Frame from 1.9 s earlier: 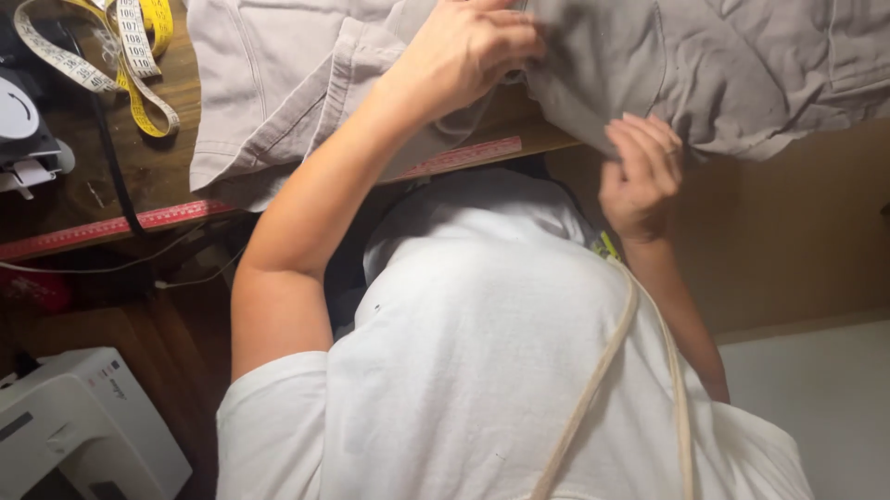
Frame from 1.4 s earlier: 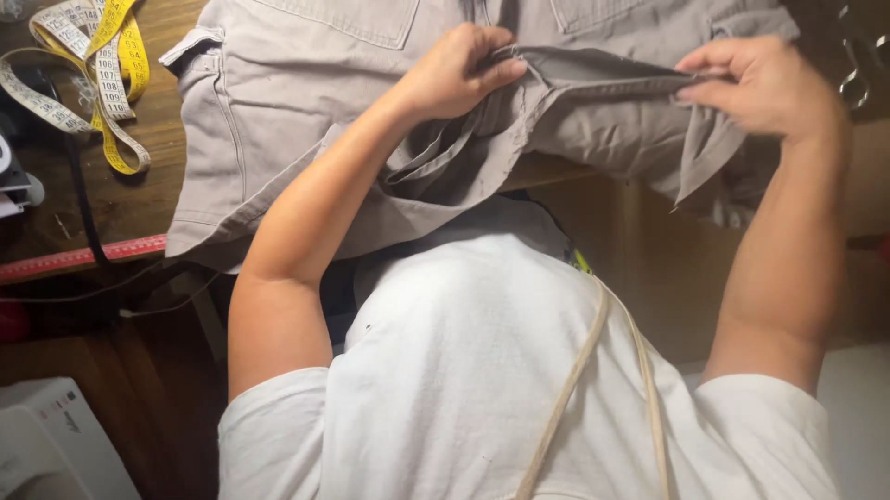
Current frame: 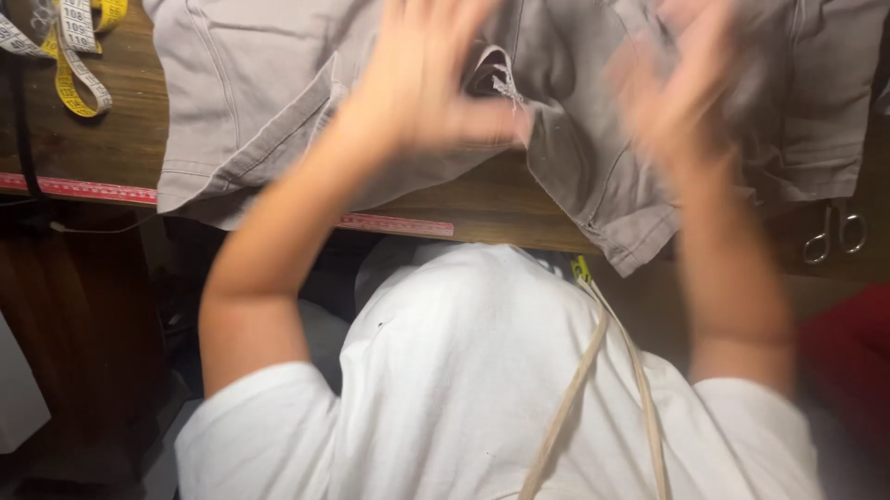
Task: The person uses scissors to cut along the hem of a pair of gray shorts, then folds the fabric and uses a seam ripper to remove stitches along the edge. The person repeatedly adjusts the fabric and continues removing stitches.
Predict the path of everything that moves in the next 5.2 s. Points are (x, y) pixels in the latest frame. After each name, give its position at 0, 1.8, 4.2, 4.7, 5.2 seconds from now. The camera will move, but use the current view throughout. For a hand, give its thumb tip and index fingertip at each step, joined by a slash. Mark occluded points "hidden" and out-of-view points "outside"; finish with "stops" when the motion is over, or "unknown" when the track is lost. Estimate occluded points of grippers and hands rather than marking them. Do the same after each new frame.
gray cargo shorts: (528, 90) hidden hidden (597, 77) (610, 86)

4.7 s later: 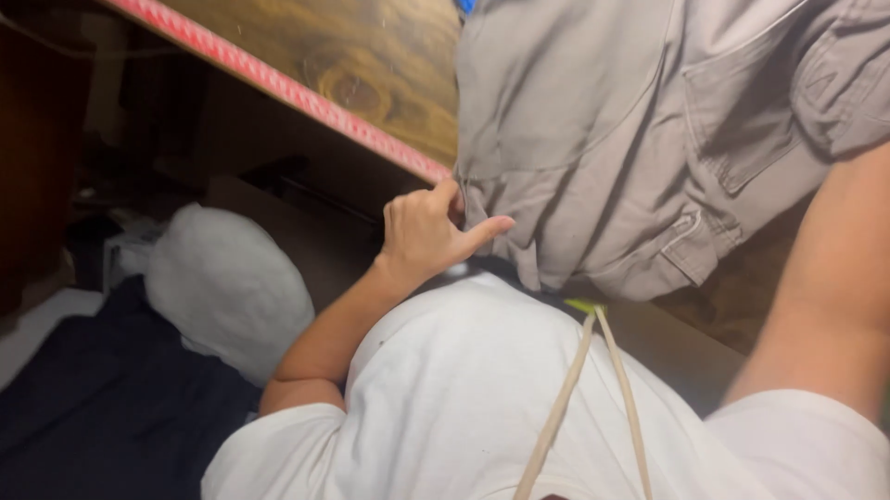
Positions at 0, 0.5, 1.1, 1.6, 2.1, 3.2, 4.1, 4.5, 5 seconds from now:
gray cargo shorts: (640, 139) (638, 152) (602, 168) (585, 198) (562, 222) (552, 237) (560, 222) (557, 240) (521, 242)
green thread snips: (584, 306) (584, 306) (584, 306) (584, 306) (584, 306) (584, 306) (584, 306) (584, 306) (496, 353)
small blue plastic object: (466, 6) (465, 3) (465, 1) (473, 69) hidden hidden hidden hidden hidden
left hand: (511, 213)/(453, 208) (410, 175)/(400, 166) outside (491, 64)/(494, 64) (467, 117)/(443, 87) (475, 144)/(485, 120) (452, 194)/(444, 194) (443, 217)/(439, 209) (447, 183)/(454, 176)

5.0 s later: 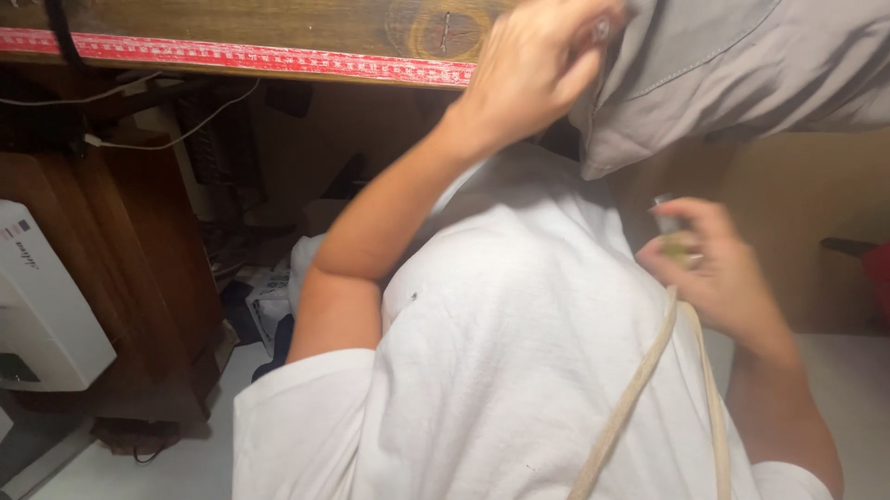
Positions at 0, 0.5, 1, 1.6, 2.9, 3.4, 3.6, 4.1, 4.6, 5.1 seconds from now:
gray cargo shorts: (730, 67) (752, 55) (738, 50) (725, 55) (719, 47) (722, 47) (725, 43) (717, 45) (720, 43) (725, 36)
green thread snips: (673, 236) (626, 127) (628, 119) (607, 123) (603, 114) (607, 117) (609, 114) (605, 107) (608, 96) (613, 95)
left hand: (595, 43)/(602, 29) outside/(607, 10) (587, 86)/(591, 86) (579, 94)/(586, 99) (574, 85)/(581, 87) (582, 82)/(580, 81) (581, 83)/(580, 81) (585, 83)/(582, 84) (586, 84)/(584, 82) (594, 89)/(578, 86)
right hand: (649, 251)/(662, 211) (614, 137)/(611, 113) (640, 101)/(606, 132) (614, 113)/(594, 139) (610, 97)/(592, 127) (627, 93)/(590, 127) (623, 93)/(593, 127) (612, 91)/(598, 126) (620, 74)/(596, 115) (625, 68)/(615, 136)

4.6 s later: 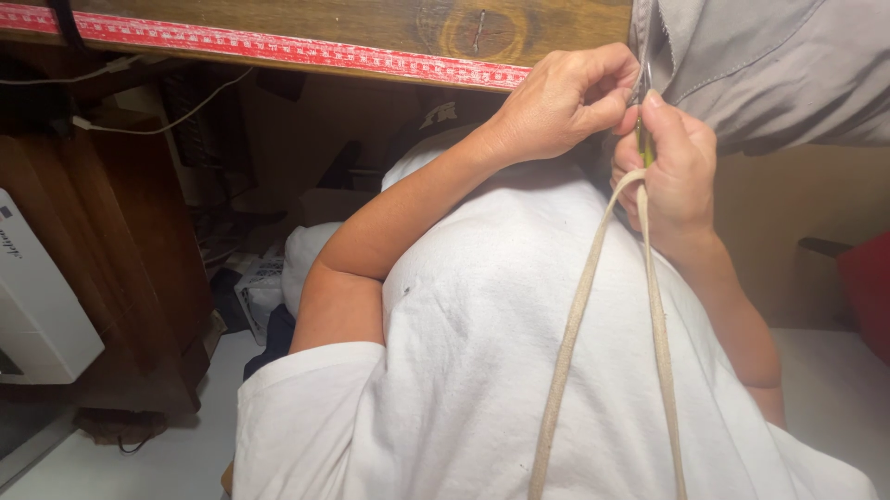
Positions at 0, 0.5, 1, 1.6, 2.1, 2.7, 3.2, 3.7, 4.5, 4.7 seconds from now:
gray cargo shorts: (758, 72) (763, 66) (763, 61) (761, 66) (758, 63) (753, 62) (752, 55) (757, 57) (768, 55) (791, 61)
green thread snips: (644, 119) (649, 118) (646, 119) (643, 113) (648, 100) (643, 87) (648, 79) (673, 105) (681, 94) (666, 31)
left hand: (618, 102)/(616, 101) (624, 108)/(609, 104) (628, 73)/(610, 75) (622, 79)/(611, 80) (631, 64)/(614, 72) (633, 64)/(620, 71) (631, 62)/(625, 70) (626, 66)/(621, 67) (604, 65)/(601, 74) (617, 63)/(602, 76)
right hand: (652, 95)/(624, 133) (656, 88)/(643, 155) (660, 83)/(622, 128) (650, 91)/(628, 115) (650, 90)/(625, 117) (638, 97)/(629, 120) (647, 93)/(625, 121) (681, 88)/(644, 109) (640, 63)/(687, 61) (641, 43)/(687, 34)

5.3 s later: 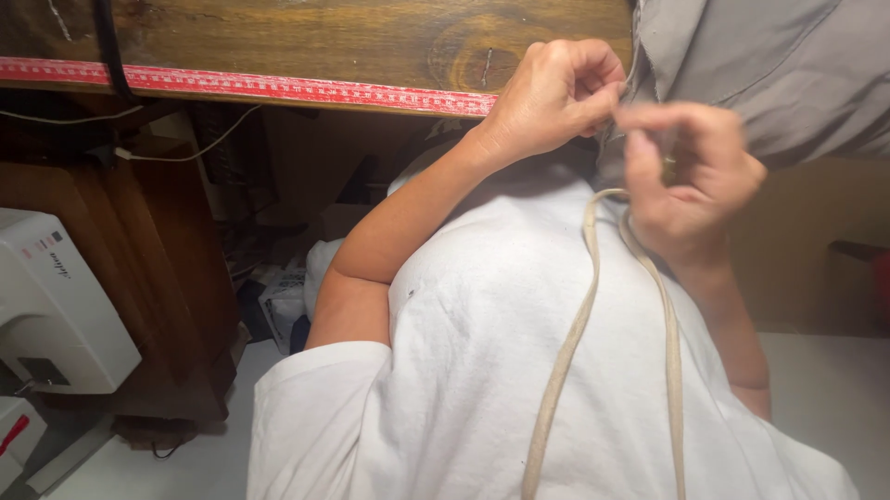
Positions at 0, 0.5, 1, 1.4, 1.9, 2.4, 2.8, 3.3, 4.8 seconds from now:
gray cargo shorts: (762, 72) (755, 84) (748, 82) (747, 85) (752, 79) (754, 76) (753, 79) (744, 80) (727, 72)
green thread snips: (667, 164) (631, 117) (637, 125) (632, 122) (641, 122) (645, 112) (637, 128) (638, 96) (639, 88)
left hand: (610, 95)/(611, 99) (610, 93)/(610, 101) (604, 98)/(610, 101) (607, 94)/(611, 98) (615, 96)/(612, 97) (625, 100)/(611, 97) (611, 85)/(618, 98) (621, 80)/(620, 89) (613, 80)/(613, 84)
right hand: (647, 121)/(653, 106) (653, 118)/(621, 124) (661, 102)/(620, 127) (656, 101)/(619, 126) (662, 98)/(625, 128) (670, 83)/(628, 119) (662, 103)/(619, 133) (648, 100)/(642, 120) (650, 95)/(633, 124)

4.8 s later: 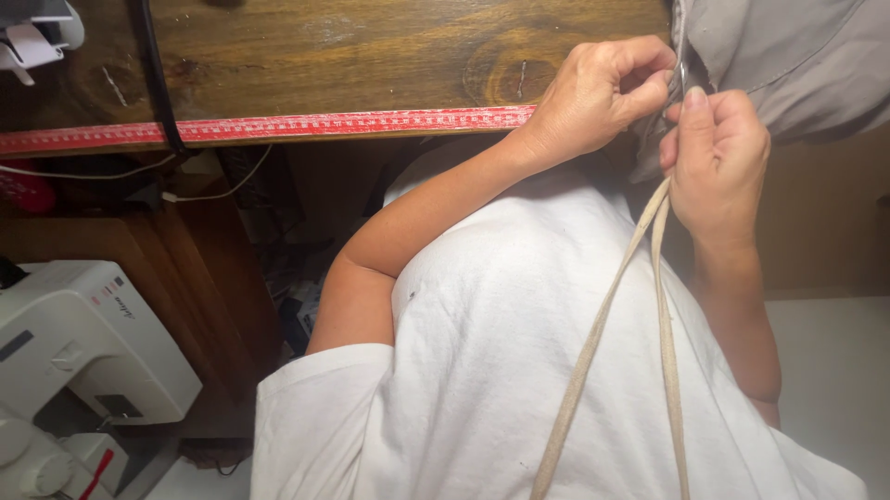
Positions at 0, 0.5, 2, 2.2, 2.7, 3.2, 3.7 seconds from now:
gray cargo shorts: (782, 64) (772, 67) (812, 48) (791, 72) (791, 71) (799, 67) (798, 54)
right hand: (697, 92)/(678, 122) (701, 92)/(673, 127) (700, 87)/(691, 112) (702, 89)/(682, 115) (699, 87)/(684, 117) (699, 84)/(698, 116) (708, 63)/(705, 98)

